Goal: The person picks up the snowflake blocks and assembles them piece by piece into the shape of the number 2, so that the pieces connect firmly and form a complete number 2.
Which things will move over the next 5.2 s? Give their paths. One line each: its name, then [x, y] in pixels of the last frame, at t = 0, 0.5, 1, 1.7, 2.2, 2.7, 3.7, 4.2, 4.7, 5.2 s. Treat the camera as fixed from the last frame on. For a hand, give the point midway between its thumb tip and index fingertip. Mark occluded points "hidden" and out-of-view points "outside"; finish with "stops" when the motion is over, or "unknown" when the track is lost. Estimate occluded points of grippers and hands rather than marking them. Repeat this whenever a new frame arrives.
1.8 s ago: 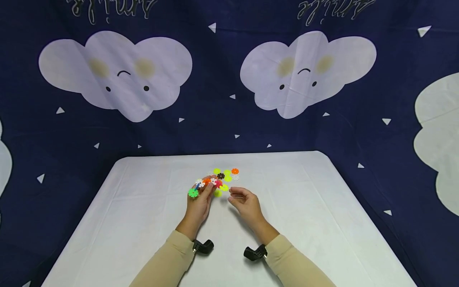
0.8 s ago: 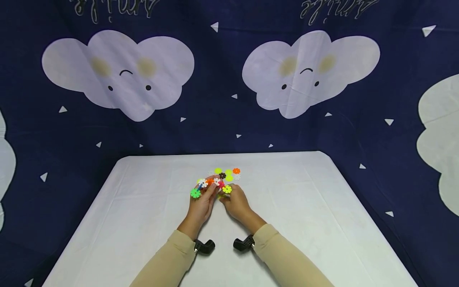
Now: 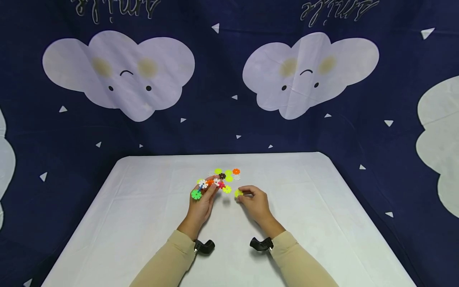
left hand: [215, 180] [215, 181] [215, 182] [216, 182] [216, 182] [217, 182] [219, 183] [221, 184] [224, 187] [225, 189]
right hand: [239, 194] [240, 192] [239, 193] [238, 194] [238, 194] [237, 194] [234, 194] [232, 197] stops

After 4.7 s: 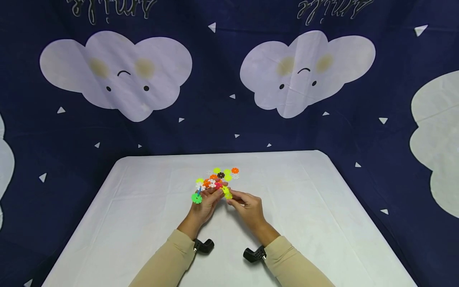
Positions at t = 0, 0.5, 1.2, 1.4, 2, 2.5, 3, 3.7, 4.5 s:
multicolored snowflake block chain: [212, 184] [214, 184] [211, 183] [206, 181] [199, 179] [201, 179] [203, 180] [205, 182] [207, 181]
yellow snowflake block: [228, 195] [229, 196] [226, 193] [221, 189] [214, 186] [215, 186] [217, 188] [221, 189] [222, 190]
orange snowflake block: hidden hidden hidden hidden [218, 182] [224, 189] [226, 195] stops
left hand: [223, 186] [224, 188] [221, 185] [213, 184] [205, 181] [205, 183] [209, 184] [215, 181] [217, 184]
right hand: [229, 197] [229, 198] [229, 197] [230, 193] [220, 184] [222, 189] [227, 198] stops

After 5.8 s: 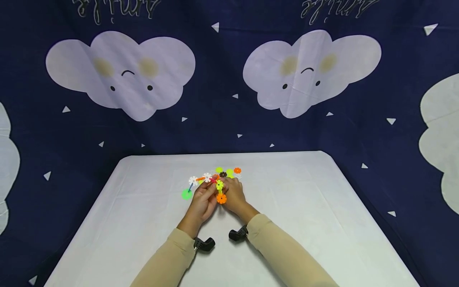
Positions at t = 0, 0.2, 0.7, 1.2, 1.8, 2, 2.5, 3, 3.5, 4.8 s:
orange snowflake block: hidden hidden hidden [230, 188] [232, 200] [230, 202] [229, 204] [227, 202] [227, 202] [232, 199]
right hand: [218, 185] [215, 184] [219, 188] [229, 188] [233, 201] [231, 203] [231, 203] [229, 204] [230, 204] [236, 202]

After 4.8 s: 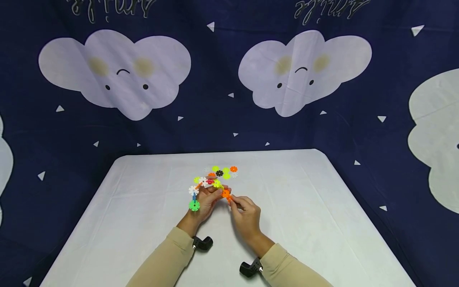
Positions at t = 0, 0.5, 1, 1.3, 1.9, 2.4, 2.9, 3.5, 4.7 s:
multicolored snowflake block chain: [209, 182] [211, 178] [205, 174] [202, 171] [200, 171] [200, 170] [199, 171] [200, 171] [204, 172]
orange snowflake block: [224, 192] [225, 192] [219, 187] [215, 185] [213, 184] [214, 184] [214, 183] [215, 184] [218, 184]
orange snowflake block: [229, 197] [229, 196] [222, 192] [217, 190] [215, 189] [216, 188] [216, 188] stops
white snowflake block: [235, 175] [235, 175] [235, 175] [235, 175] [234, 175] [231, 184] [222, 195] stops
left hand: [220, 184] [221, 183] [213, 178] [208, 177] [205, 176] [206, 176] [206, 175] [207, 175] [211, 177]
right hand: [232, 199] [231, 199] [234, 191] [235, 184] [234, 175] [233, 184] [224, 197] stops

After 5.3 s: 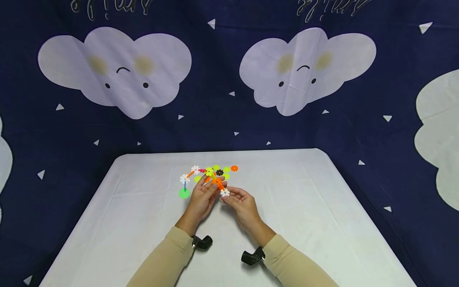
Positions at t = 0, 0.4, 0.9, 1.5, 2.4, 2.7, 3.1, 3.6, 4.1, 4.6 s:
yellow snowflake block: [226, 176] [226, 176] [226, 176] [226, 178] [226, 196] stops
right hand: [225, 194] [228, 191] [228, 179] [225, 178] [225, 196] stops

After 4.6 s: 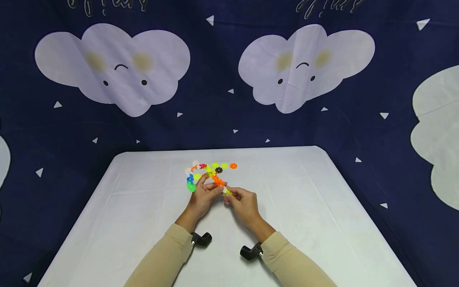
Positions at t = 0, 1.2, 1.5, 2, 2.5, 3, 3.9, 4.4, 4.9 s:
multicolored snowflake block chain: [207, 168] [202, 169] [203, 168] [203, 169] [194, 168] [193, 168] [195, 168] [195, 169] [206, 163]
white snowflake block: [224, 189] [221, 189] [221, 190] [220, 189] [214, 183] [214, 183] [217, 183] stops
yellow snowflake block: [228, 192] [224, 196] [224, 196] [224, 195] [219, 188] [219, 187] [221, 188] stops
orange snowflake block: [233, 166] [233, 166] [232, 169] [238, 171] [230, 188] [224, 192] [226, 193] [227, 191] [224, 196]
left hand: [216, 180] [216, 178] [216, 178] [215, 178] [207, 174] [207, 173] [211, 175] [212, 175] [216, 178]
right hand: [226, 193] [233, 166] [232, 167] [235, 172] [231, 190] [225, 194] [227, 194] [229, 192] [224, 198]

